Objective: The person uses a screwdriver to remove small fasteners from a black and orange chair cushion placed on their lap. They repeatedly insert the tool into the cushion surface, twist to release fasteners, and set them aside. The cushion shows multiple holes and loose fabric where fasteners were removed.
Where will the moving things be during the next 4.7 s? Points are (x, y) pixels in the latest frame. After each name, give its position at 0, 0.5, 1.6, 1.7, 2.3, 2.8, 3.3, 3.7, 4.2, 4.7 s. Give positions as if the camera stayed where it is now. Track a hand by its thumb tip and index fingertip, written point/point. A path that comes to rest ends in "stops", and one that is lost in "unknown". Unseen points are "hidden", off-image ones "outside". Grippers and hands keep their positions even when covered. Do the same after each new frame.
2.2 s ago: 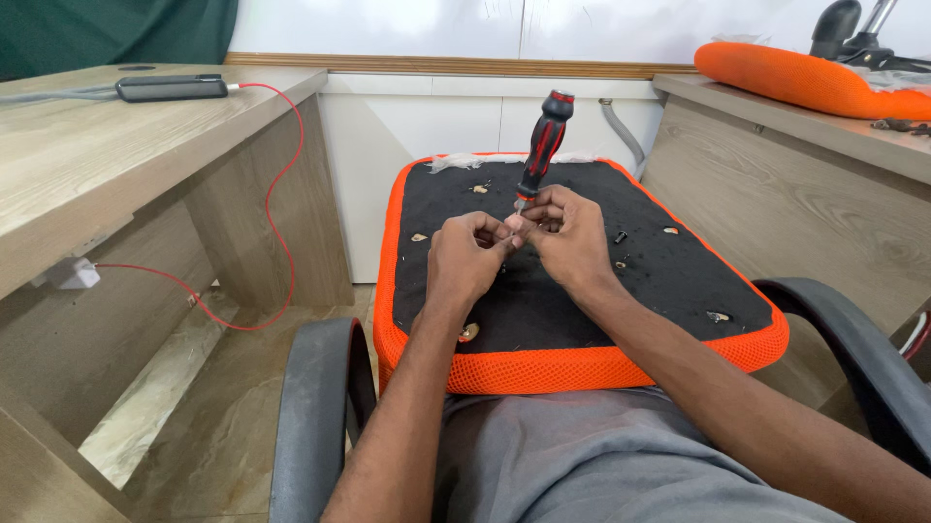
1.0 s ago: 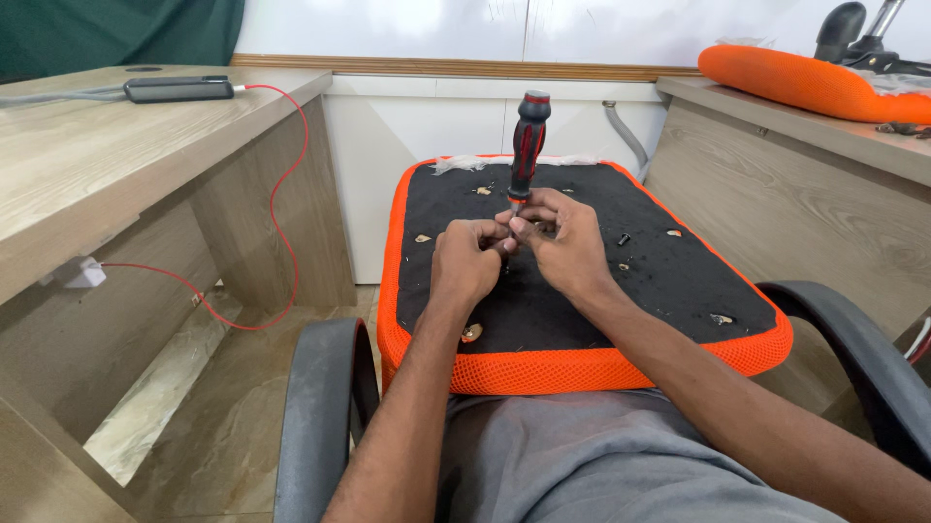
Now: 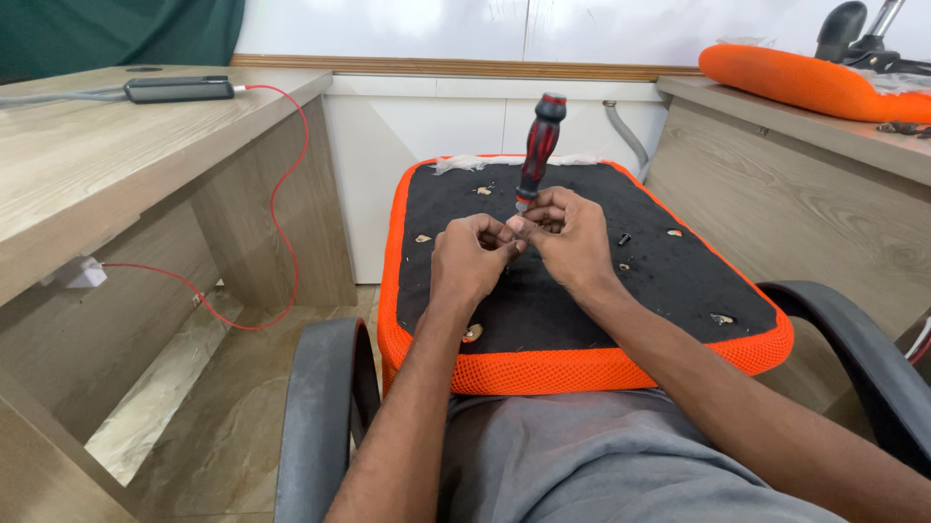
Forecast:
right hand: (512, 221)/(520, 207) (509, 220)/(508, 208) (503, 222)/(511, 210) (503, 221)/(508, 207) (515, 220)/(519, 208) (522, 221)/(515, 204) (517, 221)/(514, 207) (512, 221)/(517, 210) (519, 195)/(512, 172) (521, 183)/(503, 171)

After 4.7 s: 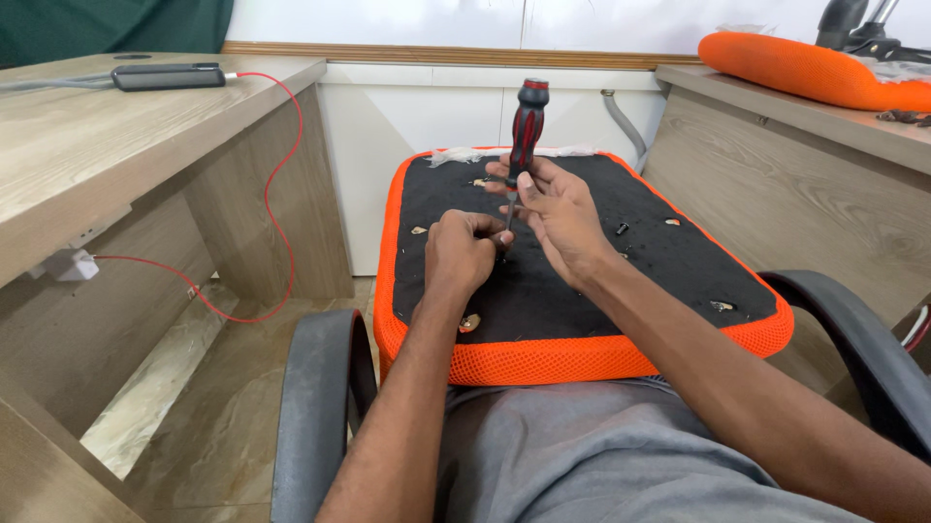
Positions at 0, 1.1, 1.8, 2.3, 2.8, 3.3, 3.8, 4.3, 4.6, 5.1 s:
red and black screwdriver: (522, 151) (526, 153) (653, 185) (628, 201) (695, 178) (689, 188) (602, 265) (632, 202) stops
black and orange chair cushion: (570, 261) (570, 261) (570, 261) (570, 261) (570, 261) (570, 261) (570, 261) (565, 265) (564, 261) (541, 246)
small black screw: hidden hidden (564, 244) (564, 247) (531, 210) (529, 231) (528, 232) hidden hidden hidden
left hand: (509, 234)/(504, 230) (510, 237)/(510, 238) (542, 251)/(537, 232) (550, 250)/(559, 248) (528, 242)/(531, 229) (522, 233)/(532, 222) (523, 236)/(530, 224) (508, 235)/(499, 237) (449, 242)/(442, 235) (421, 241)/(411, 236)
right hand: (518, 173)/(500, 161) (508, 184)/(503, 172) (612, 184)/(621, 168) (592, 207)/(596, 195) (658, 162)/(654, 164) (650, 180)/(657, 182) (602, 254)/(580, 244) (696, 250)/(728, 269) (680, 260)/(714, 268) (648, 213)/(658, 207)

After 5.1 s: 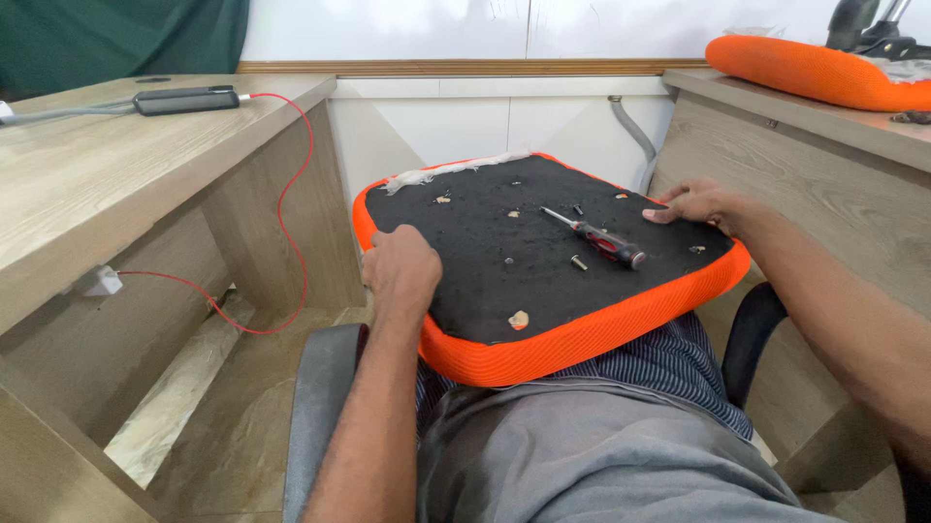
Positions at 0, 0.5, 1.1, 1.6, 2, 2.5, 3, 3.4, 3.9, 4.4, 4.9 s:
black and orange chair cushion: (538, 254) (538, 254) (554, 242) (556, 242) (544, 237) (552, 233) (551, 248) (551, 257) stops
left hand: (419, 253)/(409, 248) (427, 261)/(413, 249) (531, 293)/(529, 268) (524, 260)/(521, 256) (405, 237)/(395, 230) (359, 228)/(356, 231) (343, 260)/(346, 269) (338, 270)/(341, 288) (336, 253)/(332, 263) (348, 258)/(335, 254) (547, 268)/(554, 262)
right hand: (647, 216)/(658, 209) (666, 235)/(694, 234) (693, 216)/(698, 223) (677, 233)/(685, 238) (665, 219)/(676, 219) (674, 208)/(681, 214) (677, 213)/(682, 216) (686, 220)/(695, 218) (686, 218)/(694, 216) (683, 181)/(679, 175) (574, 238)/(567, 238)

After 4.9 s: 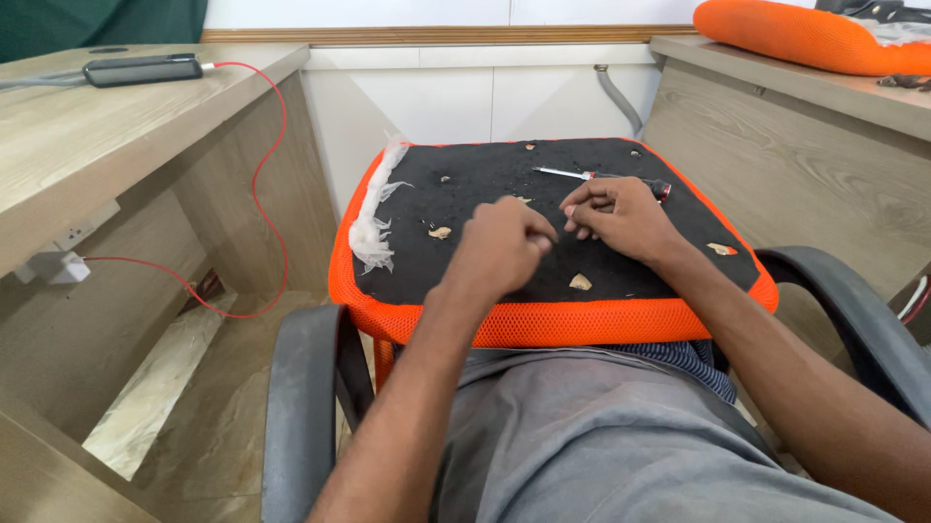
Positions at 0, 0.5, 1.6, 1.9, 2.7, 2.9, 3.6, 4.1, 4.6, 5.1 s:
red and black screwdriver: (607, 179) (607, 179) (614, 183) (616, 183) (669, 155) (667, 161) (630, 152) (639, 129) (656, 137) (631, 146)
left hand: (543, 242)/(551, 235) (573, 280)/(581, 285) (595, 287)/(589, 272) (590, 285)/(593, 259) (582, 276)/(589, 245) (581, 264)/(572, 242) (572, 242)/(565, 231) (587, 249)/(548, 247) (584, 268)/(582, 264) (584, 279)/(585, 258)
right hand: (570, 211)/(564, 212) (572, 225)/(565, 222) (658, 188)/(668, 163) (642, 205)/(660, 178) (720, 121)/(718, 134) (716, 119)/(715, 138) (669, 90)/(652, 99) (609, 152)/(596, 152) (623, 156)/(618, 163) (602, 166)/(599, 177)

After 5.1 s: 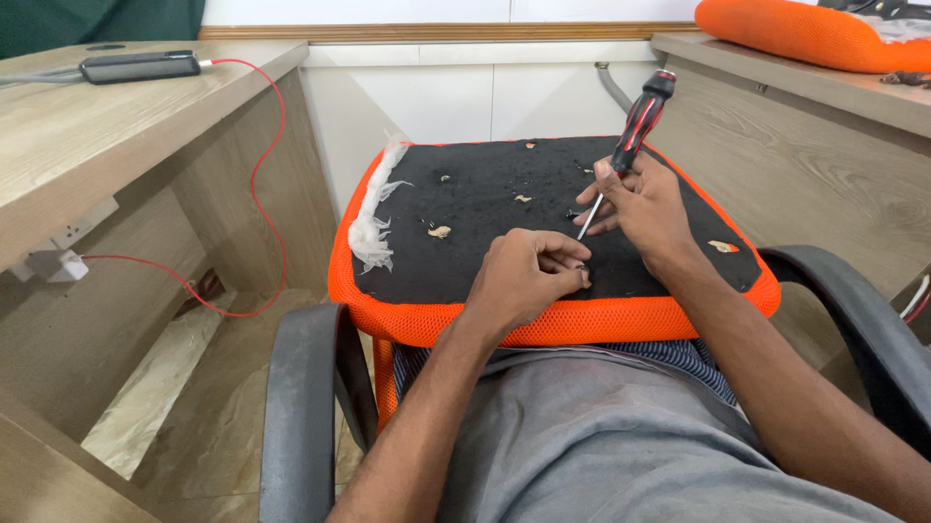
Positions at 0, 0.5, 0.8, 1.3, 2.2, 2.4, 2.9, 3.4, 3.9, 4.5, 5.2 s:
red and black screwdriver: (630, 142) (629, 141) (629, 141) (628, 143) (615, 141) (613, 141) (608, 146) (608, 145) (606, 144) (589, 144) (585, 145)
left hand: (582, 277)/(583, 256) (580, 280)/(586, 263) (594, 280)/(596, 266) (593, 279)/(582, 246) (577, 248)/(574, 248) (580, 253)/(578, 251) (591, 253)/(582, 252) (598, 252)/(579, 248) (589, 248)/(581, 248) stops
right hand: (600, 163)/(597, 174) (599, 164)/(597, 174) (599, 165)/(596, 173) (596, 165)/(594, 173) (589, 173)/(592, 172) (584, 177)/(586, 173) (575, 196)/(586, 170) (609, 176)/(594, 167) (628, 143)/(576, 134) (617, 145)/(571, 146) (614, 149)/(569, 148)

